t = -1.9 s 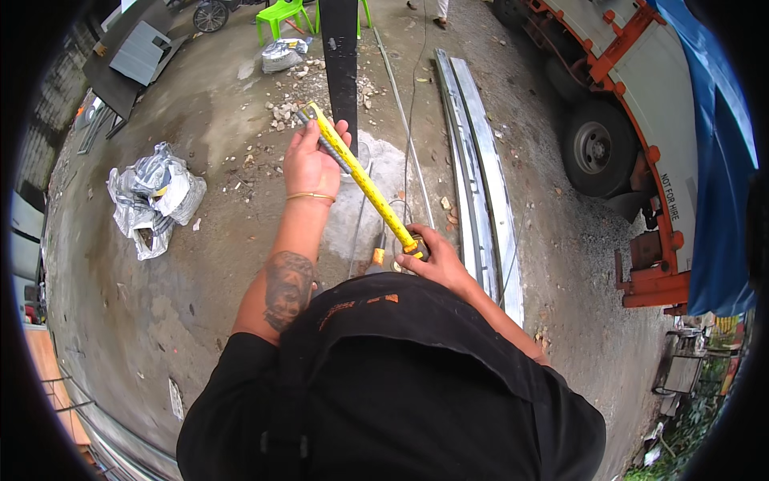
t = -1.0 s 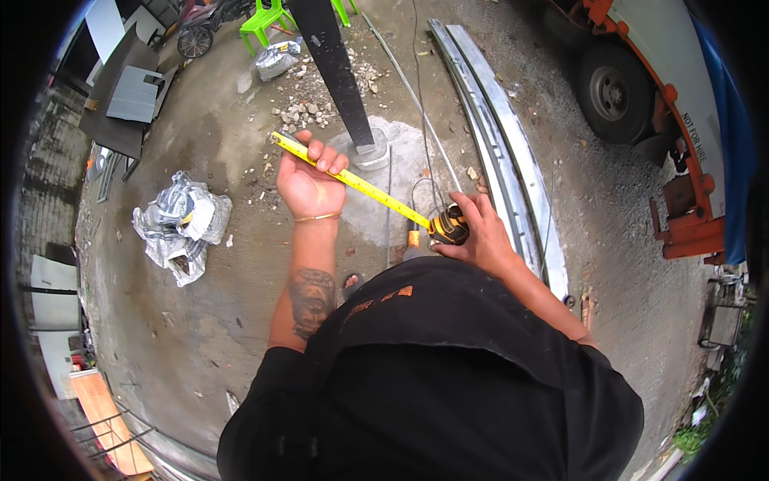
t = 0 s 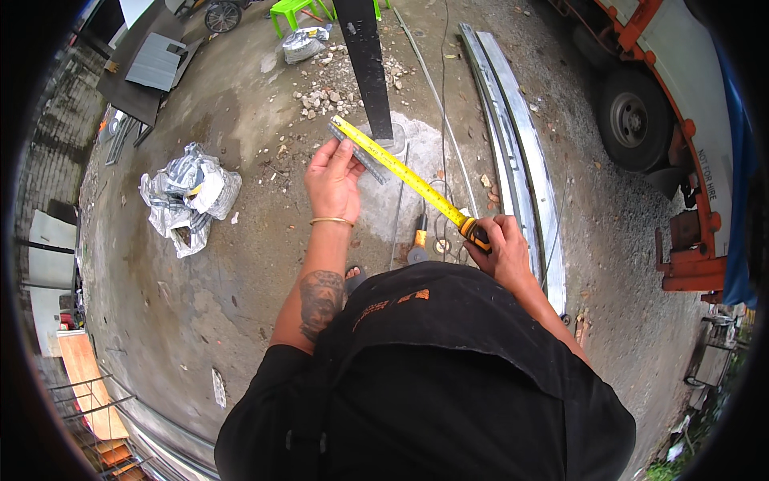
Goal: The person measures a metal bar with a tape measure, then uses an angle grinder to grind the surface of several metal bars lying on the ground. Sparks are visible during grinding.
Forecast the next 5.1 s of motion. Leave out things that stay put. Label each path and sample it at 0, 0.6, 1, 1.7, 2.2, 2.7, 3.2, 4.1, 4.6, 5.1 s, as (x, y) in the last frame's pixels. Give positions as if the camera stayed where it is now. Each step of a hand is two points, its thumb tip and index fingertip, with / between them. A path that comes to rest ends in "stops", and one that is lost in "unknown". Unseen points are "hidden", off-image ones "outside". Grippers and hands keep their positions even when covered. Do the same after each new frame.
yellow tape measure: (475, 232) (475, 229) (474, 229) (472, 226) (475, 224) (471, 222) (464, 225) (455, 230) (436, 234) (459, 230)
short steel rebar piece: (357, 154) (354, 156) (346, 157) (352, 153) (347, 162) (339, 164) (336, 162) (342, 160) (378, 199) (399, 233)
left hand: (345, 141)/(345, 135) (340, 145)/(334, 148) (334, 142)/(328, 148) (342, 138)/(334, 145) (340, 141)/(340, 147) (325, 142)/(326, 150) (319, 139)/(325, 149) (322, 139)/(326, 145) (367, 168)/(376, 173) (396, 215)/(395, 217)
right hand: (469, 245)/(479, 224) (472, 240)/(480, 221) (473, 240)/(480, 220) (471, 240)/(474, 221) (471, 235)/(477, 216) (476, 234)/(477, 217) (476, 232)/(474, 219) (467, 247)/(468, 221) (455, 253)/(457, 224) (466, 248)/(472, 227)

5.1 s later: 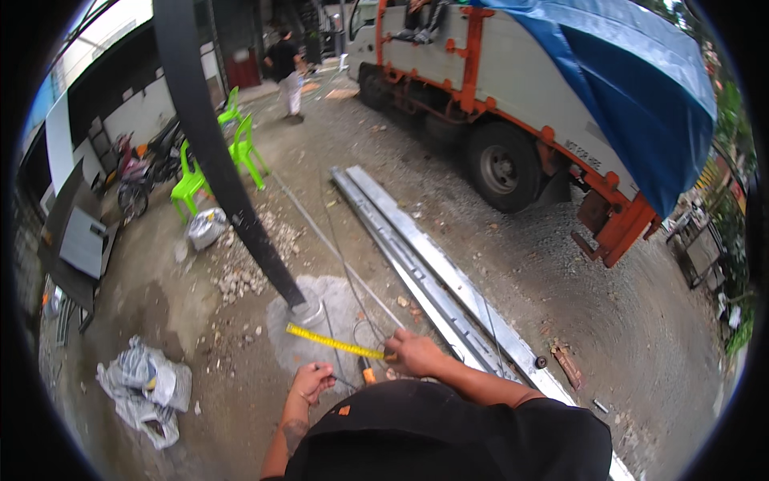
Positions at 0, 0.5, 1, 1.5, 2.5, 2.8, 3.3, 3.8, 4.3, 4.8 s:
yellow tape measure: (392, 354) (453, 379) (418, 414) (323, 350) stops
short steel rebar piece: (338, 379) (269, 415) (336, 444) (297, 420) (336, 426) (332, 411) (321, 398) (379, 320) (499, 307) (487, 321)
orange and black angle grinder: (368, 374) (368, 374) (368, 374) (368, 374) (368, 374) (374, 379) (395, 368) (502, 343) (536, 383) (495, 370)
left hand: (328, 366)/(328, 367) (273, 409)/(272, 408) (337, 445)/(336, 440) (293, 414)/(297, 416) (337, 427)/(344, 429) (337, 415)/(341, 415) (326, 396)/(327, 399) (386, 322)/(378, 325) (496, 306)/(497, 306) (484, 314)/(489, 315)
right hand: (394, 367)/(390, 349) (441, 381)/(453, 369) (402, 411)/(414, 402) (315, 427)/(316, 432) (375, 398)/(367, 392) (374, 376)/(371, 377) (394, 388)/(402, 378) (487, 355)/(491, 353) (524, 387)/(523, 392) (483, 373)/(483, 376)

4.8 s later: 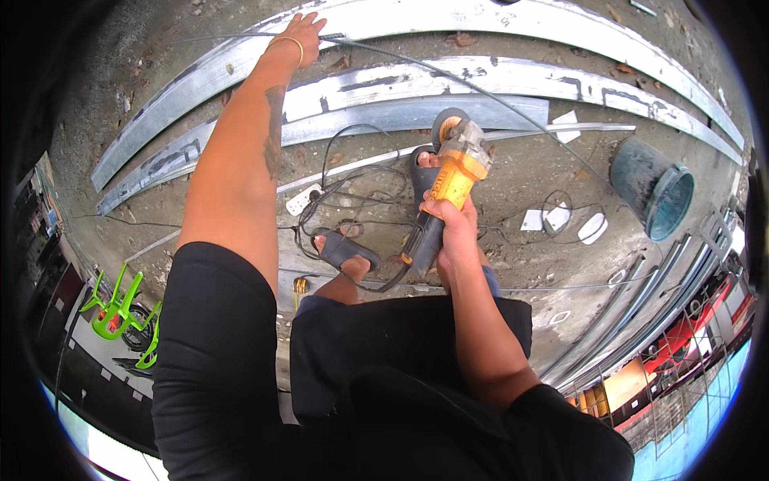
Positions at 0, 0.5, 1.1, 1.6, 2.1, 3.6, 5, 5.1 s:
short steel rebar piece: (327, 36) hidden hidden hidden hidden (238, 122) (163, 178) (167, 168)
orange and black angle grinder: (449, 186) (443, 202) hidden hidden (579, 454) (385, 188) (303, 180) (310, 190)
long thin steel rebar: (517, 111) (517, 111) (517, 111) (517, 111) (517, 111) (393, 131) (383, 167) (383, 167)
left hand: (307, 42)/(318, 26) (318, 216)/(320, 202) (416, 403)/(409, 384) (486, 415)/(471, 392) (312, 280)/(311, 271) (240, 122)/(242, 118) (155, 176)/(157, 163) (160, 167)/(161, 158)
right hand: (433, 202)/(440, 185) (443, 225)/(433, 193) unknown

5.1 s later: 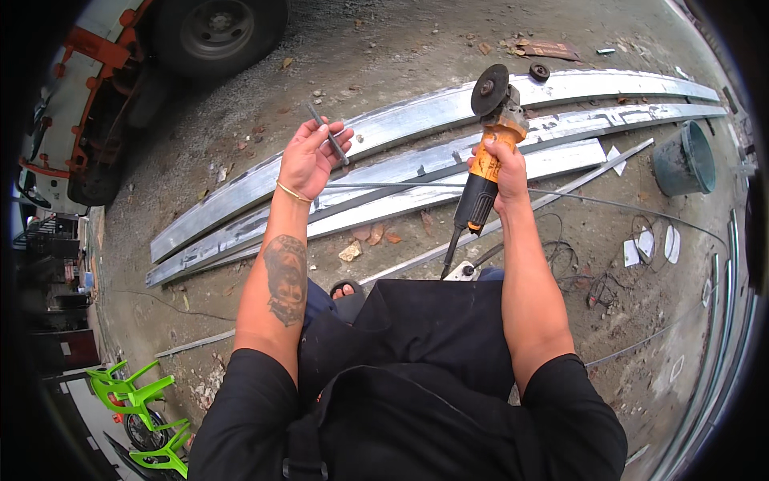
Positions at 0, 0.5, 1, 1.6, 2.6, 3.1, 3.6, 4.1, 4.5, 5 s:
short steel rebar piece: (328, 133) (384, 122) (353, 160) hidden hidden hidden hidden hidden hidden (316, 184)
orange and black angle grinder: (490, 156) (490, 164) (460, 146) (420, 145) (500, 200) (471, 170) (448, 167) (449, 158) (462, 176) (408, 212)
long thin steel rebar: (537, 191) (537, 191) (537, 191) (537, 191) (537, 191) (537, 191) (537, 191) (537, 191) (483, 179) (487, 182)
left hand: (323, 126)/(327, 120) (391, 114)/(391, 107) (334, 162)/(342, 159) (402, 186)/(396, 183) (427, 240)/(434, 236) (406, 228)/(422, 197) (413, 243)/(420, 215) (413, 223)/(408, 199) (362, 163)/(371, 162) (336, 191)/(345, 182)
right hand: (487, 141)/(484, 138) (480, 159)/(484, 155) (451, 136)/(451, 137) (410, 133)/(419, 137) (492, 179)/(512, 192) (460, 149)/(474, 154) (438, 162)/(455, 152) (434, 156)/(438, 157) (444, 170)/(454, 172) (395, 222)/(407, 213)

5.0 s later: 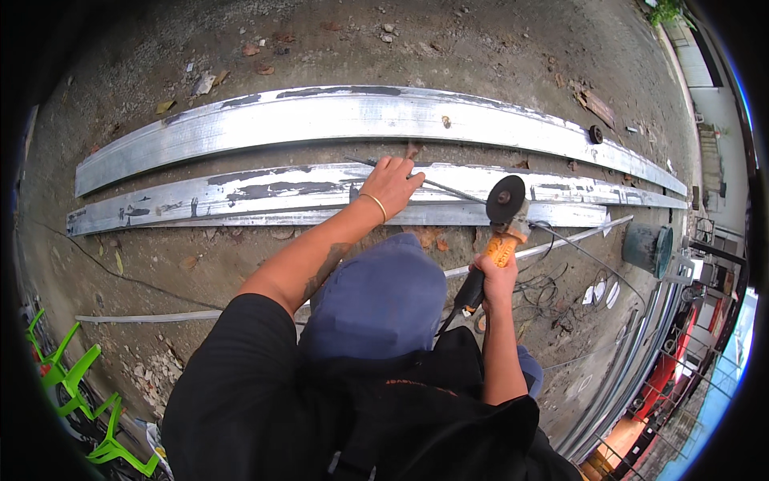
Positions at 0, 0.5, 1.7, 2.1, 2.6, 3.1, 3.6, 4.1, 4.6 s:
short steel rebar piece: (375, 164) (378, 162) (389, 163) (401, 174) (399, 173) (397, 172) (389, 171) hidden hidden
orange and black angle grinder: (496, 250) (484, 243) (479, 238) (449, 232) (432, 226) (427, 224) (416, 220) (412, 217) (446, 221)
long thin steel rebar: (535, 225) (523, 219) (519, 218) (510, 213) (488, 205) (491, 204) (501, 209) (508, 212) (515, 214)
left hand: (404, 185)/(418, 177) (388, 178)/(402, 168) (383, 176)/(399, 164) (378, 172)/(389, 165) stops
right hand: (480, 256)/(491, 248) (464, 249)/(477, 240) (462, 245)/(474, 238) (429, 241)/(444, 229) (411, 238)/(424, 225) (408, 235)/(421, 223) (397, 230)/(411, 220) (395, 229)/(410, 219) (426, 226)/(438, 220)

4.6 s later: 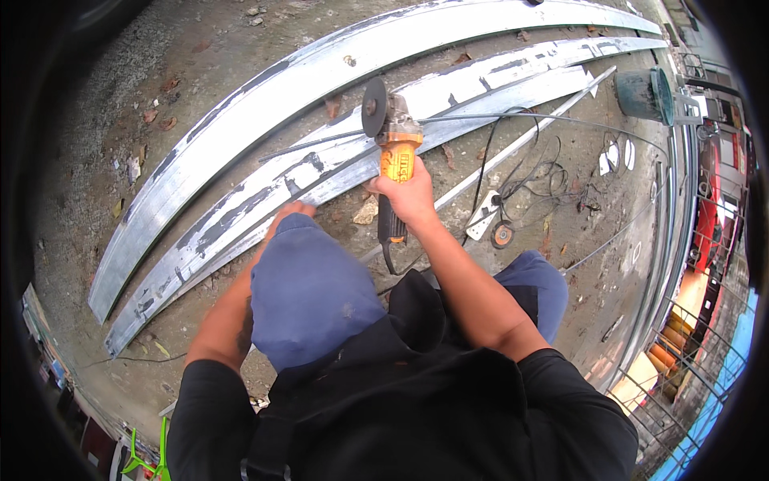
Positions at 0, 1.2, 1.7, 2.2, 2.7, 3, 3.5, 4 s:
orange and black angle grinder: (396, 160) (377, 182) (425, 190) (546, 208) (643, 280) (634, 254) (696, 283) (746, 222)
long thin steel rebar: (469, 117) (464, 117) (490, 115) (545, 116) (592, 135) (650, 181) (711, 210) (711, 210)
left hand: (309, 224)/(310, 214) (311, 147)/(309, 145) (368, 100)/(363, 96) (398, 122)/(396, 114) (406, 88)/(407, 112) (426, 108)/(411, 122) (62, 371)/(57, 364) (308, 419)/(273, 391)
right hand: (375, 177)/(389, 162) (363, 202)/(378, 184) (405, 202)/(422, 189) (528, 203)/(539, 204) (637, 267)/(643, 272) (628, 244)/(631, 245) (695, 282)/(695, 276) (744, 223)/(744, 214)

